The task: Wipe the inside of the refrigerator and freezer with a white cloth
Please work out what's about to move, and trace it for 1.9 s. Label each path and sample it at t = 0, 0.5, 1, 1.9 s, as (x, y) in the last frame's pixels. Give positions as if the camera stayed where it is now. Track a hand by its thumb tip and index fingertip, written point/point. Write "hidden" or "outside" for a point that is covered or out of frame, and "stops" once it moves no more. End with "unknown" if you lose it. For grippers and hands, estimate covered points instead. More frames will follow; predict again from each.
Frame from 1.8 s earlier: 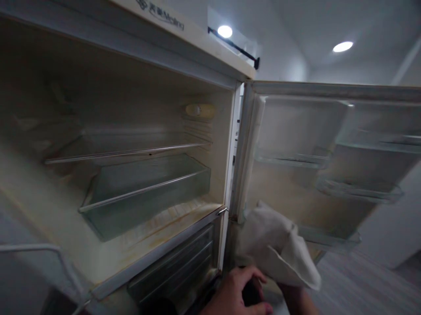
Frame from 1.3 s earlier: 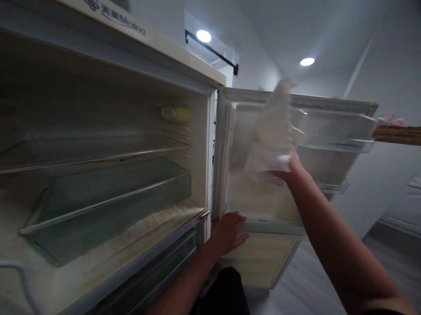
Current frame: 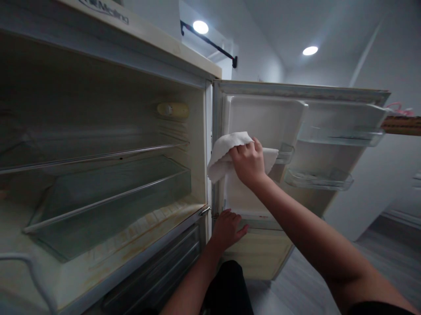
white cloth: (232, 152) (276, 159) (344, 38) (247, 139)
refrigerator door with clear shelves: (293, 157) (297, 160) (304, 166) (313, 175)
left hand: (247, 227)/(241, 224) (249, 227)/(244, 223) (244, 230)/(241, 226) (236, 239)/(234, 230)
right hand: (234, 156)/(228, 150) (275, 164)/(273, 163) (272, 134)/(259, 130) (255, 138)/(262, 129)

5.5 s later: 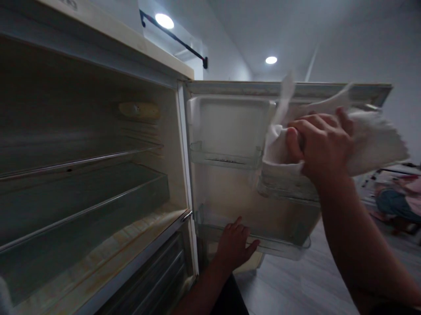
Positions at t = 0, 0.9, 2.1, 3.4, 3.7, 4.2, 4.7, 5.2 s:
white cloth: (329, 131) (315, 139) (304, 80) (283, 151) (268, 180) (287, 171) (309, 175) (343, 181)
refrigerator door with clear shelves: (266, 166) (265, 165) (261, 168) (258, 166) (255, 165) (258, 162) (261, 162) (262, 162)
right hand: (283, 135)/(288, 132) (309, 145)/(315, 132) (305, 95)/(305, 80) (279, 181)/(267, 177) (280, 170)/(272, 159) (307, 168)/(303, 167) unknown

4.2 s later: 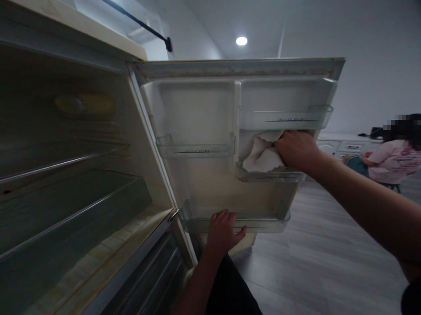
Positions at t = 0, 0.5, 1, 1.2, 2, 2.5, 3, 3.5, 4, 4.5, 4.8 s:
white cloth: (263, 153) (281, 153) (308, 154) (261, 177) (297, 166) (247, 189) (269, 194) (229, 171) (202, 167) (225, 187) (254, 188)
left hand: (243, 227)/(235, 220) (245, 226)/(237, 221) (246, 229)/(237, 220) (246, 230)/(237, 221) (247, 227)/(238, 218) (245, 227)/(237, 218) (246, 226)/(238, 218) (218, 216)/(213, 212) (219, 217)/(214, 213) (215, 223)/(210, 218) (216, 221)/(211, 218)

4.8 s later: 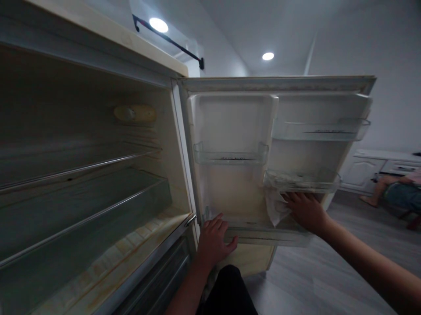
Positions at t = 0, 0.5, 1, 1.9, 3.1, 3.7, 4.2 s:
white cloth: (278, 206) (215, 203) (269, 212) (219, 216) hidden (274, 215) (206, 230)
left hand: (234, 236)/(229, 231) (235, 234)/(229, 228) (234, 236)/(228, 230) (210, 242)/(207, 227) (206, 198)/(194, 183) stops
right hand: (292, 206)/(278, 196) (225, 210)/(216, 209) (279, 216)/(270, 222) (230, 223)/(210, 219) unknown

